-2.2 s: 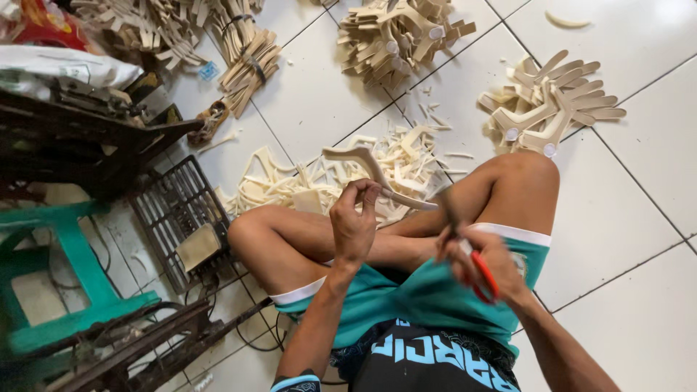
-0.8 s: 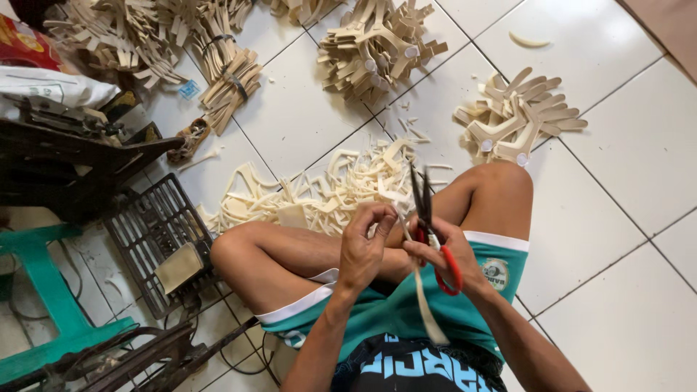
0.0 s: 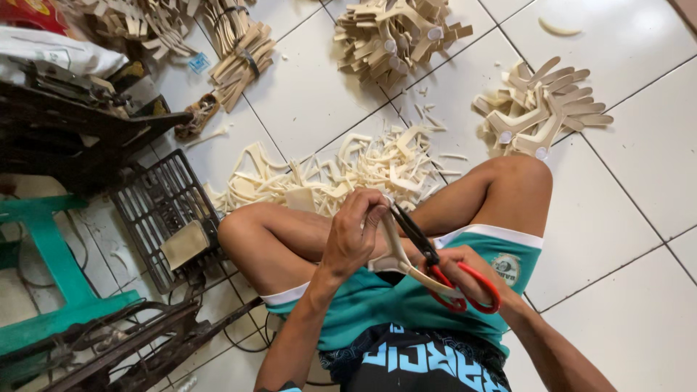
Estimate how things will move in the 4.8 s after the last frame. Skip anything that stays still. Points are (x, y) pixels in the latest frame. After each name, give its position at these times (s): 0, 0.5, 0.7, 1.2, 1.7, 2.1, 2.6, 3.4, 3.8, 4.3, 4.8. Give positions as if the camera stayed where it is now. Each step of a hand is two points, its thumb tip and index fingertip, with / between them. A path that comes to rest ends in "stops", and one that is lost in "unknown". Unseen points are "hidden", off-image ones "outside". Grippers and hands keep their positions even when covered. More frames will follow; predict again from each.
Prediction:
red-handled scissors: (433, 261) (430, 233) (425, 224) (422, 244) (421, 249) (418, 236) (425, 243) (421, 261) (427, 268) (415, 259) (412, 256)
beige branched sandal strap: (396, 253) (409, 248) (409, 233) (347, 190) (354, 197) (374, 212) (346, 199) (364, 190) (367, 196) (370, 205) (377, 210)
left hand: (385, 208)/(382, 204) (389, 205)/(394, 207) (405, 233)/(398, 222) (359, 192)/(354, 175) (364, 199)/(363, 178) (388, 212)/(391, 196) (366, 204)/(367, 195) (370, 222)/(357, 196) (373, 231)/(363, 204) (368, 225)/(363, 185) (380, 221)/(371, 190)
right hand: (447, 263)/(426, 279) (406, 246)/(409, 236) (401, 225)/(411, 204) (415, 237)/(408, 251) (414, 247)/(411, 262) (425, 233)/(413, 254) (420, 245)/(414, 258) (417, 271)/(415, 265) (415, 277)/(429, 281) (411, 266)/(404, 273) (411, 258)/(408, 276)

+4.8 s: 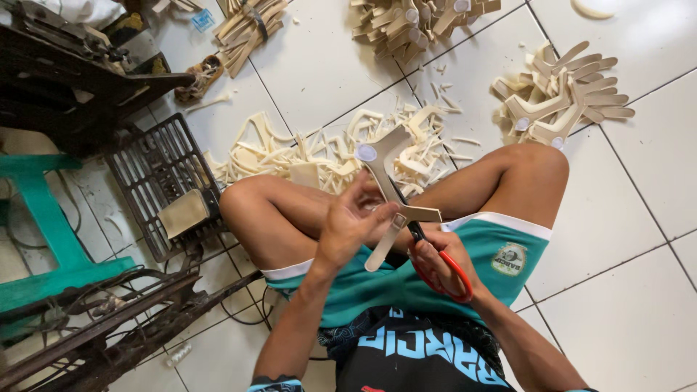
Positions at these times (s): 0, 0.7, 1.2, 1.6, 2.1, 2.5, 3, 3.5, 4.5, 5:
red-handled scissors: (420, 240) (444, 270) (423, 232) (428, 226) (436, 223) (434, 243) (428, 242) (437, 239) (462, 201) (442, 180)
beige branched sandal strap: (388, 191) (396, 203) (413, 204) (406, 203) (364, 207) (348, 193) (364, 201) (368, 215) outside outside
left hand: (391, 202)/(383, 169) (371, 181)/(369, 160) (389, 194)/(384, 186) (374, 185)/(379, 181) (375, 177)/(371, 174) (381, 198)/(372, 174) (375, 191)/(371, 185) (381, 199)/(381, 188) (442, 48)/(458, 44) (532, 70)/(542, 64)
right hand: (420, 242)/(413, 260) (423, 246)/(421, 267) (428, 233)/(403, 236) (430, 229)/(407, 231) (432, 225)/(421, 239) (431, 255)/(424, 250) (425, 251)/(420, 257) (424, 252)/(425, 245) (458, 199)/(443, 209) (441, 173)/(428, 195)

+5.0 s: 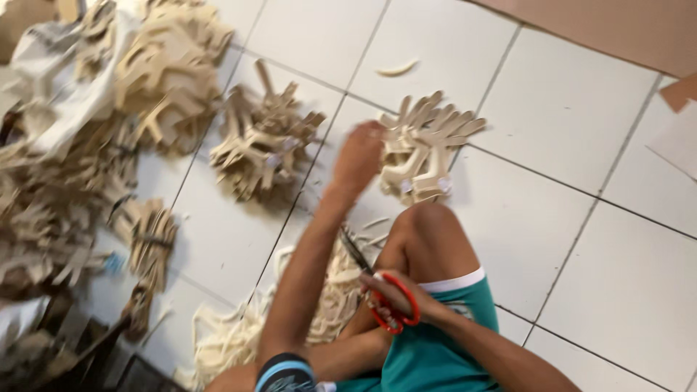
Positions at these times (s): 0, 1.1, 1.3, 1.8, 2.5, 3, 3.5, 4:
red-handled scissors: (372, 278) (387, 285) (369, 322) (385, 285) (376, 335) (374, 331) (368, 309) (371, 314)
beige branched sandal strap: (435, 167) (314, 251) (301, 292) (320, 318) (297, 319) (304, 328) (321, 325) (331, 326)
left hand: (381, 146)/(385, 136) (316, 246)/(311, 239) (306, 282)/(300, 276) (322, 317)/(315, 305) (299, 330)/(288, 318) (309, 337)/(298, 324) (333, 347)/(321, 339) (329, 337)/(330, 331)
right hand: (366, 275)/(370, 297) (395, 288)/(370, 295) (383, 315)/(359, 332) (365, 307)/(367, 295) (366, 358)/(368, 321) (370, 359)/(372, 322) (348, 335)/(351, 319) (355, 337)/(355, 318)

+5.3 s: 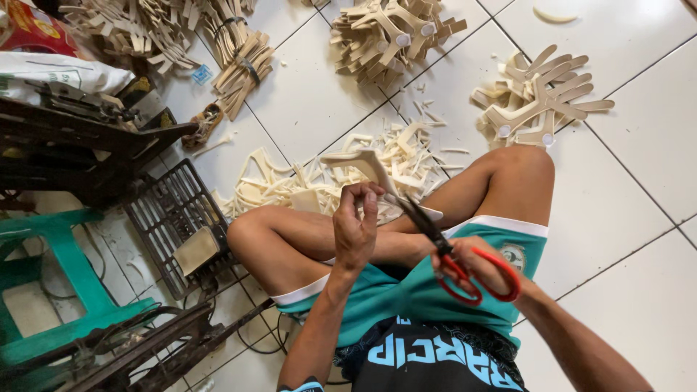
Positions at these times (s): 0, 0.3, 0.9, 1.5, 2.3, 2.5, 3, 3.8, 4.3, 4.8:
red-handled scissors: (446, 250) (470, 226) (445, 216) (447, 210) (452, 236) (432, 229) (444, 202) (416, 242) (412, 231) (418, 240)
beige branched sandal strap: (383, 181) (388, 197) (432, 226) (432, 241) (404, 251) (416, 250) (391, 204) (345, 195) (366, 206) (340, 196)
left hand: (375, 193)/(374, 191) (379, 205)/(380, 206) (400, 213)/(393, 193) (402, 206)/(403, 201) (382, 212)/(383, 206) (390, 209)/(390, 204) (390, 212)/(383, 198) (362, 197)/(357, 177) (381, 209)/(391, 208) (358, 196)/(361, 191)
right hand: (466, 245)/(440, 265) (461, 224)/(451, 237) (416, 214)/(432, 195) (423, 223)/(423, 217) (448, 234)/(439, 251) (421, 246)/(414, 239) (421, 213)/(435, 193) (412, 243)/(415, 263) (418, 234)/(402, 243) (418, 242)/(409, 252)

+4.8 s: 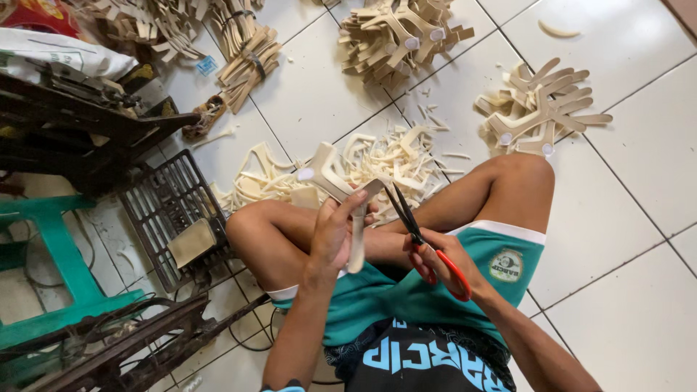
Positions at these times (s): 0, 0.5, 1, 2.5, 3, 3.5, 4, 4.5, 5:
red-handled scissors: (419, 241) (432, 240) (425, 258) (417, 255) (444, 280) (420, 241) (425, 241) (439, 242) (432, 260)
beige branched sandal strap: (343, 194) (342, 182) (369, 188) (385, 213) (394, 216) (415, 219) (372, 233) (341, 217) (348, 221)
left hand: (361, 194)/(364, 190) (365, 202)/(361, 191) (376, 223)/(368, 199) (376, 204)/(374, 188) (367, 195)/(364, 175) (392, 213)/(384, 203) (367, 198)/(364, 195) (369, 204)/(362, 200) (376, 222)/(365, 207)
right hand: (419, 243)/(409, 253) (427, 244)/(426, 255) (417, 268)/(426, 273) (421, 258)/(415, 275) (420, 255)/(418, 275) (427, 240)/(413, 256) (425, 245)/(413, 253) (432, 246)/(428, 254) (429, 270)/(438, 280)

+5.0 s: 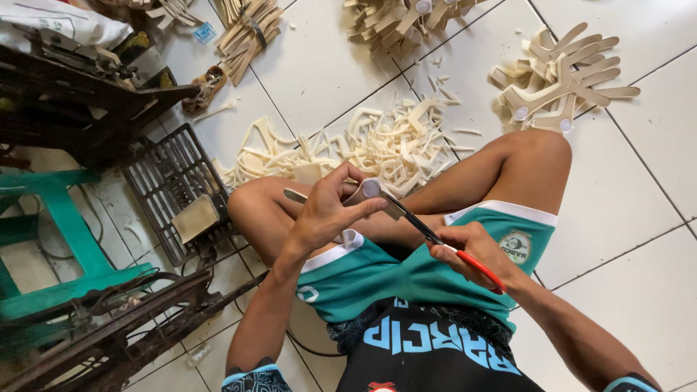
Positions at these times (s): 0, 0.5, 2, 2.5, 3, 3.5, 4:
red-handled scissors: (437, 241) (429, 235) (425, 205) (422, 201) (457, 177) (444, 200) (471, 160)
beige branched sandal strap: (351, 199) (369, 209) outside stops
beige branched sandal strap: (544, 96) (544, 96) (543, 96) (547, 89) (429, 88) (398, 147) (409, 171)
left hand: (379, 201)/(368, 186) (380, 196)/(375, 190) (542, 113)/(544, 112) (523, 114)/(523, 110) (450, 84)/(449, 77) (399, 143)/(395, 137) (374, 175)/(368, 162)
right hand: (432, 251)/(441, 260) (430, 246)/(424, 255) (414, 170)/(404, 196) (414, 162)/(400, 185) (463, 167)/(434, 170) (457, 190)/(430, 211) (443, 166)/(448, 158)

